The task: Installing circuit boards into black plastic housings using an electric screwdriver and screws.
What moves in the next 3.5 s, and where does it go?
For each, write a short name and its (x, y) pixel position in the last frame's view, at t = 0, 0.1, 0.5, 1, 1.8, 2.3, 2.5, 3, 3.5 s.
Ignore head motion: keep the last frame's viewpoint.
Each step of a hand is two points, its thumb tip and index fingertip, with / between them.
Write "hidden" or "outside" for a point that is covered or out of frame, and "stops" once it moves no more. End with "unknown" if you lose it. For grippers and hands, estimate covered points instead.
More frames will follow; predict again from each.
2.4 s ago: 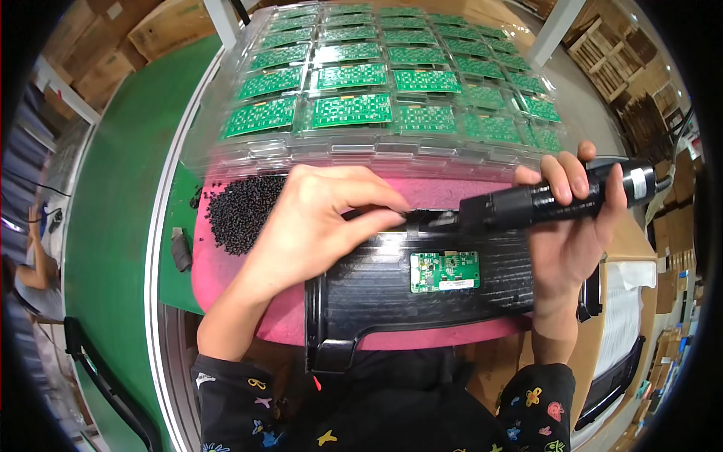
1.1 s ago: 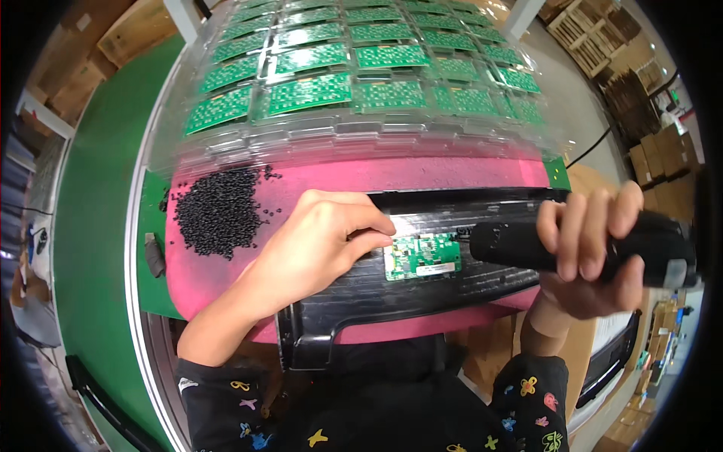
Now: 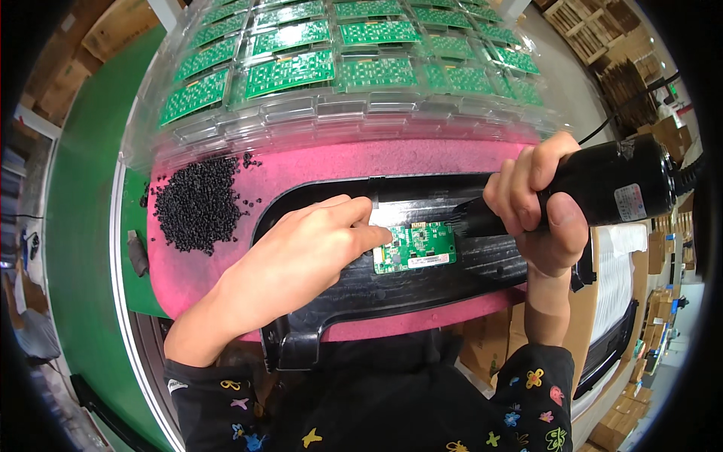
black electric screwdriver: (571, 190) (567, 187) (553, 248) (554, 270) (486, 202) (492, 216) (521, 248) (525, 261) (511, 290)
left hand: (349, 248)/(385, 233) (347, 248)/(385, 232) (378, 243)/(398, 223) (396, 245)/(397, 225) (364, 208)/(366, 181) (367, 228)/(379, 198) (388, 246)/(406, 210) (373, 230)/(376, 217) (375, 259)/(377, 245)
right hand: (556, 198)/(535, 168) (550, 193)/(531, 166) (661, 267)/(640, 212) (652, 314)/(640, 241) (463, 219)/(459, 162) (533, 230)/(497, 176) (649, 283)/(610, 202) (604, 292)/(568, 224) (573, 318)/(543, 241)

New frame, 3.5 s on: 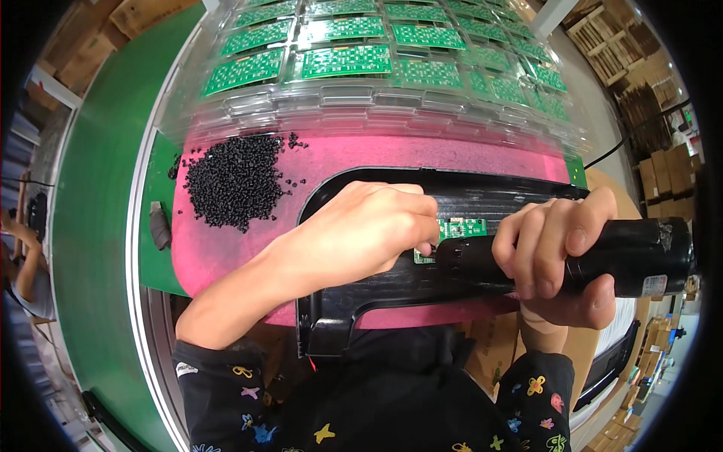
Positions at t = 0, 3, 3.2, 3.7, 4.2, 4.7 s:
black electric screwdriver: (565, 259) (585, 221) (583, 215) (528, 147) stops
black plastic housing with circuit board: (441, 246) (441, 246) (441, 246) (436, 246) (456, 243) (491, 226)
right hand: (611, 284)/(583, 226) (605, 233)/(578, 202) (602, 233)/(574, 195) (624, 213)/(632, 150) unknown

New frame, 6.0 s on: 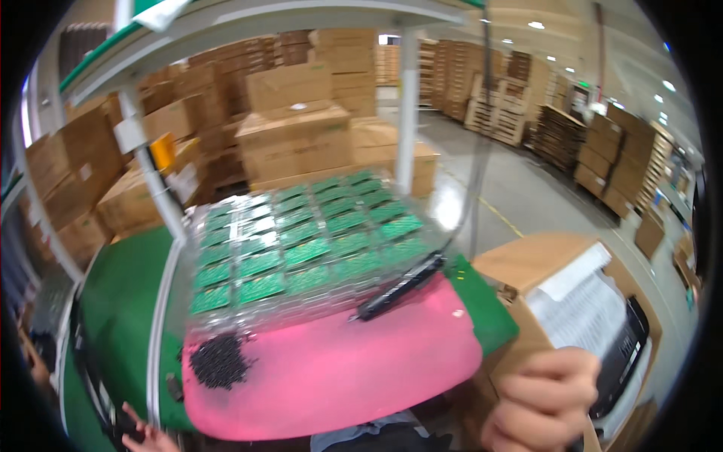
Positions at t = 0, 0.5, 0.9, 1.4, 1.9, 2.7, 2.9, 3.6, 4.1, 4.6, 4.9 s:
black plastic housing with circuit board: (96, 379) (102, 414) (110, 444) stops
black plastic housing: (621, 356) (621, 356) (623, 346) (615, 276) (360, 351) (355, 360) stops
green circuit board: (306, 252) (306, 252) (306, 252) (306, 252) (306, 252) (303, 249) (296, 231) (334, 325) (353, 363) stops
left hand: (116, 423)/(116, 400) (144, 368)/(151, 361) outside/(316, 418) outside (277, 437)/(262, 431) (309, 335)/(306, 318) (308, 335)/(297, 332) (319, 360)/(304, 317) (332, 388)/(327, 358) stops
right hand: (474, 424)/(472, 437) (620, 304)/(628, 289) (615, 336)/(619, 335) (624, 273)/(626, 277) (448, 372)/(444, 366) (319, 254)/(296, 227) (314, 247)/(295, 208) (362, 333)/(362, 287) (387, 370)/(371, 340) stops

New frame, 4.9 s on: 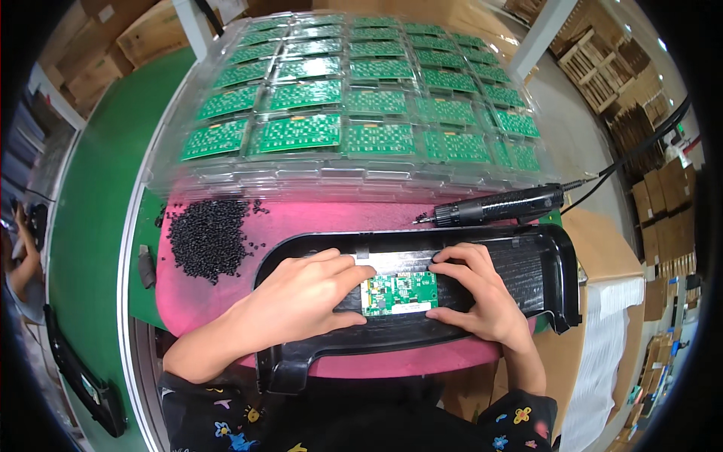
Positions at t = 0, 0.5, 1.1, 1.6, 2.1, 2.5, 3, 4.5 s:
black electric screwdriver: (497, 207) (497, 207) (497, 179) (508, 210) (492, 230) (512, 270) (538, 315) (539, 239)
left hand: (358, 317)/(371, 270) (249, 429)/(240, 437) outside (376, 275)/(369, 233) (377, 267)/(370, 253) (365, 281)/(367, 268) (371, 291)/(375, 278) (359, 301)/(369, 294)
right hand: (436, 313)/(436, 267) (556, 204)/(574, 174) (512, 163)/(522, 129) (580, 183)/(549, 161) (560, 204)/(534, 190) (612, 263)/(566, 247) (608, 364)/(600, 317) (527, 245)/(510, 223)

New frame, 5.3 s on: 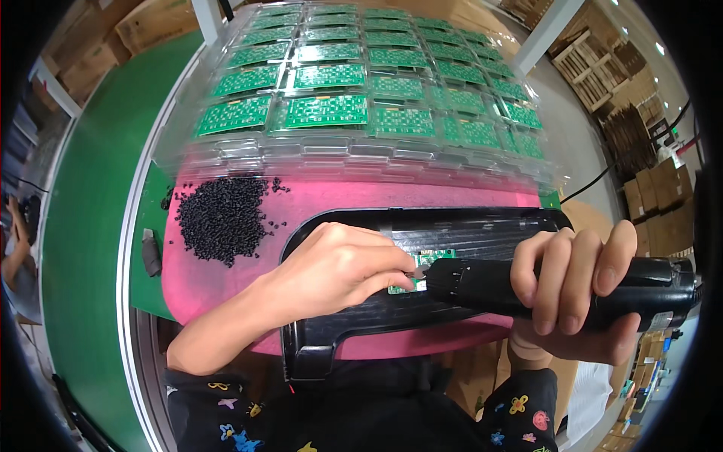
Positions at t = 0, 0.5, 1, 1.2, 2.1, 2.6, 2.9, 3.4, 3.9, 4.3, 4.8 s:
black electric screwdriver: (559, 289) (524, 242) (499, 217) (499, 199) (539, 270) (524, 270) (507, 273) (485, 289) (502, 282) (496, 280) (552, 297)
left hand: (404, 283)/(407, 267) (390, 250)/(373, 247) (383, 246)/(367, 244) (376, 253)/(368, 247) (388, 272)/(403, 265) (381, 270)/(388, 261) (389, 245)/(392, 234) (387, 253)/(379, 240) (392, 260)/(378, 249) (382, 272)/(375, 257) (399, 285)/(402, 272)
right hand: (634, 322)/(613, 271) (554, 258)/(518, 220) (475, 234)/(470, 195) (450, 231)/(447, 192) (612, 297)/(572, 249) (568, 287)/(529, 245) (525, 288)/(497, 249) (452, 370)/(446, 296) (444, 341)/(436, 283) (486, 327)/(461, 260) (637, 321)/(596, 273)

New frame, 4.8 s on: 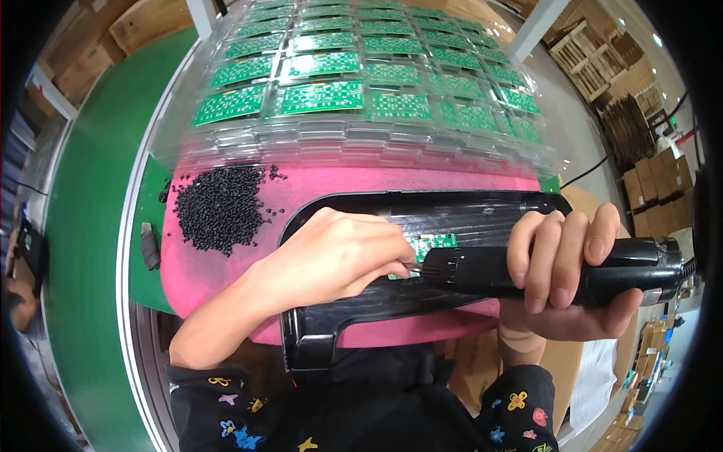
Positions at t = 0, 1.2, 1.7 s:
black electric screwdriver: (551, 271) (555, 241) (546, 271)
left hand: (396, 269)/(398, 256) (374, 282)/(387, 239) (373, 231)/(385, 217)
right hand: (643, 293)/(596, 245) (553, 257)/(526, 211) (587, 303)/(542, 241)

